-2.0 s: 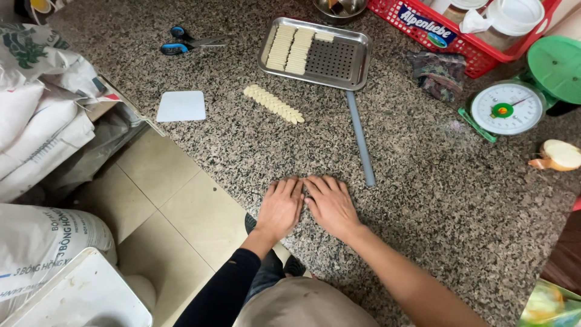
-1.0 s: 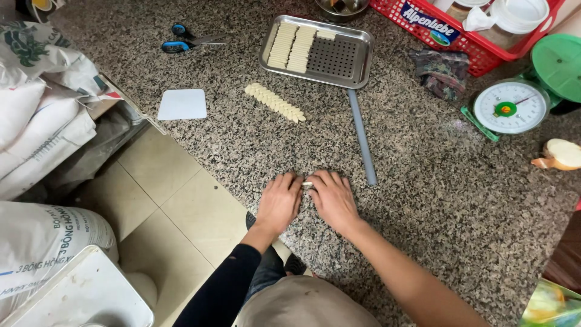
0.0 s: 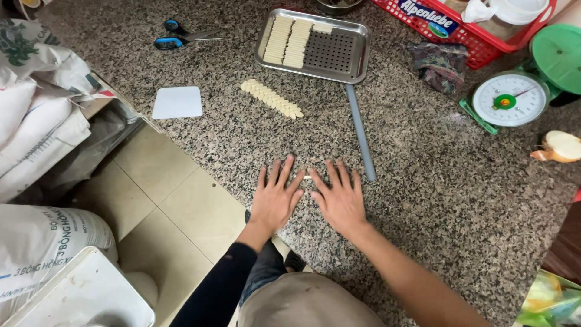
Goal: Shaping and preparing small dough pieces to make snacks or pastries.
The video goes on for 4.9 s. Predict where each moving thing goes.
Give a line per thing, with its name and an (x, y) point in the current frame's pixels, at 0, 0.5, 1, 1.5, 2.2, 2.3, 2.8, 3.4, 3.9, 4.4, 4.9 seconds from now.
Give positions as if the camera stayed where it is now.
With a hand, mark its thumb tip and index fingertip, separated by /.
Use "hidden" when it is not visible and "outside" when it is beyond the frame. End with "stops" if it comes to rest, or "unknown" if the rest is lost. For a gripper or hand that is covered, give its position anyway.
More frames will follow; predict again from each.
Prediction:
small pale dough piece: (307, 177) (307, 179) (302, 178) (308, 176) (311, 185) (310, 185) (310, 185) (309, 184) (305, 183) (301, 184) (288, 105)
left hand: (303, 192)/(302, 169) (298, 196)/(296, 173) (310, 192)/(303, 167) (303, 190)/(300, 167) (304, 203)/(302, 180) (303, 206)/(300, 183) (300, 205)/(296, 181) (301, 204)/(300, 180) (293, 195)/(289, 172) (289, 186)/(290, 183) (276, 111)/(276, 107)
right hand: (313, 191)/(313, 169) (316, 197)/(317, 171) (308, 194)/(307, 168) (312, 190)/(313, 164) (315, 205)/(318, 181) (314, 209)/(318, 183) (314, 212)/(321, 184) (314, 209)/(318, 184) (315, 202)/(316, 178) (315, 189)/(317, 186) (303, 115)/(306, 111)

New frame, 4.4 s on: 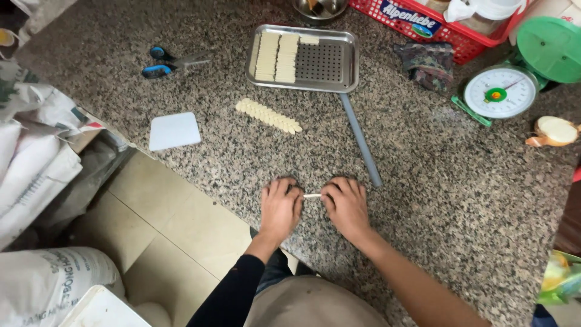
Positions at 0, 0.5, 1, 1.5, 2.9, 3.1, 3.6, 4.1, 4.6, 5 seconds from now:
small pale dough piece: (311, 195) (292, 119) (296, 37) (302, 17) (292, 26) (292, 26) (292, 26) (292, 26) hidden hidden
small pale dough piece: hidden hidden hidden hidden hidden hidden (234, 99) (236, 111) (238, 124) (268, 150)
left hand: (299, 198)/(300, 195) (278, 125)/(278, 121) (284, 49)/(285, 47) (291, 29)/(292, 27) (224, 93)/(230, 81) (225, 98)/(232, 82) (222, 99)/(231, 86) (222, 104)/(227, 106) (229, 123)/(236, 112) (262, 153)/(263, 154)
right hand: (324, 198)/(326, 195) (306, 127)/(309, 122) (310, 48)/(313, 47) (315, 29)/(317, 28) (241, 95)/(240, 87) (244, 112)/(236, 95) (245, 117)/(235, 98) (241, 113)/(235, 92) (241, 119)/(238, 122) (268, 152)/(268, 152)

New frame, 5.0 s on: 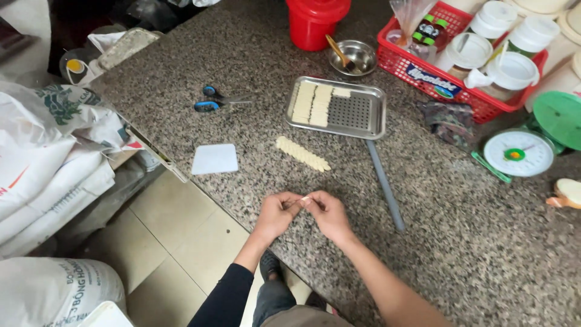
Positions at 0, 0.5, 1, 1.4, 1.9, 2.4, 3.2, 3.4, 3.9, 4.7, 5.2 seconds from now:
gray rolling pin: (385, 184) (385, 184) (385, 184) (387, 192) (363, 215) (341, 236) (342, 223) (345, 222) (343, 229) (348, 247) (395, 210)
small pale dough piece: (305, 199) (324, 216) (344, 234) stops
left hand: (304, 202)/(303, 203) (343, 238)/(340, 235) (346, 242)/(346, 231) (347, 252)/(343, 228) (344, 246)/(347, 219) (341, 236)/(337, 216) (338, 204)/(336, 183) (344, 206)/(330, 183) (340, 230)/(337, 213) (337, 253)/(343, 229) (339, 251)/(338, 228)
right hand: (307, 201)/(305, 201) (362, 237)/(361, 226) (351, 253)/(352, 232) (371, 223)/(376, 205) (389, 241)/(388, 226) (368, 240)/(365, 224) (359, 204)/(367, 182) (370, 204)/(377, 182) (362, 231)/(364, 220) (371, 253)/(370, 240) (394, 235)/(404, 221)

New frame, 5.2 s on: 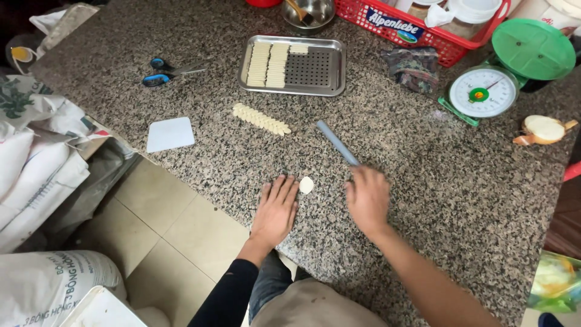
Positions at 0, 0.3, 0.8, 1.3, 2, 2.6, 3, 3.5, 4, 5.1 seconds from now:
left hand: (294, 202)/(293, 180) (300, 208)/(304, 187) (306, 193)/(305, 173) (304, 196)/(301, 178) (303, 201)/(300, 182) (303, 198)/(299, 181) (303, 205)/(300, 184) (303, 207)/(300, 186) (303, 208)/(301, 189) (298, 193)/(299, 187)
right hand: (349, 181)/(359, 166) (313, 206)/(311, 186) (317, 198)/(317, 182) (309, 199)/(309, 182) (309, 201)/(312, 184) (308, 200)/(311, 183) (308, 204)/(309, 186) (308, 207)/(310, 188) (309, 209)/(310, 190) (312, 190)/(312, 187)

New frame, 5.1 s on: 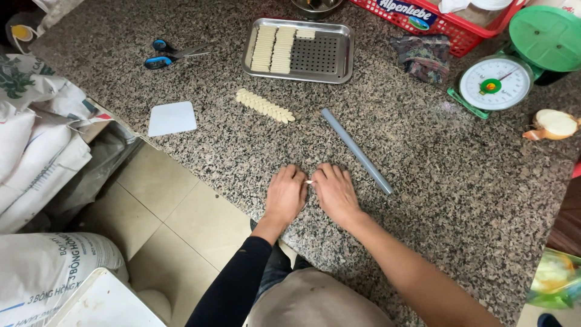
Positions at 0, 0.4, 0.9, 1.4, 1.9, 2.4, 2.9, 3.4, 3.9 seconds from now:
left hand: (302, 186)/(303, 180) (312, 201)/(309, 181) (306, 206)/(308, 181) (307, 202)/(307, 179) (313, 196)/(309, 175) (310, 196)/(308, 173) (313, 187)/(310, 166) (308, 184)/(306, 164) (312, 187)/(308, 166)
right hand: (316, 183)/(316, 180) (316, 202)/(316, 185) (321, 204)/(321, 181) (325, 203)/(325, 179) (320, 196)/(319, 175) (323, 198)/(322, 174) (320, 187)/(320, 166) stops

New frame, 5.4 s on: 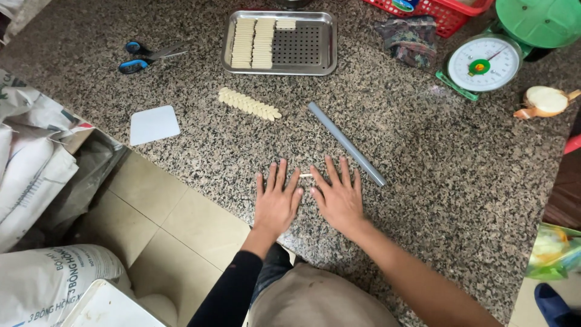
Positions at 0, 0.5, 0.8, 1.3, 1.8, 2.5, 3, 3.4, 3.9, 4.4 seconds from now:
small pale dough piece: (306, 175) (306, 176) (306, 180) (307, 179) (308, 180) (305, 174) (276, 75) (277, 17) (280, 9) (281, 12)
left hand: (302, 190)/(298, 167) (300, 190)/(296, 168) (296, 201)/(294, 178) (301, 201)/(300, 179) (297, 191)/(295, 171) (291, 177)/(291, 172) (262, 79)/(262, 74) (265, 22)/(266, 19) (268, 17)/(270, 15) (270, 18)/(270, 12)
right hand: (312, 190)/(312, 167) (313, 189)/(314, 166) (315, 203)/(316, 177) (315, 203)/(314, 179) (320, 191)/(322, 170) (317, 175)/(319, 171) (289, 77)/(291, 72) (289, 18)/(291, 14) (290, 8)/(291, 5) (290, 10)/(293, 4)

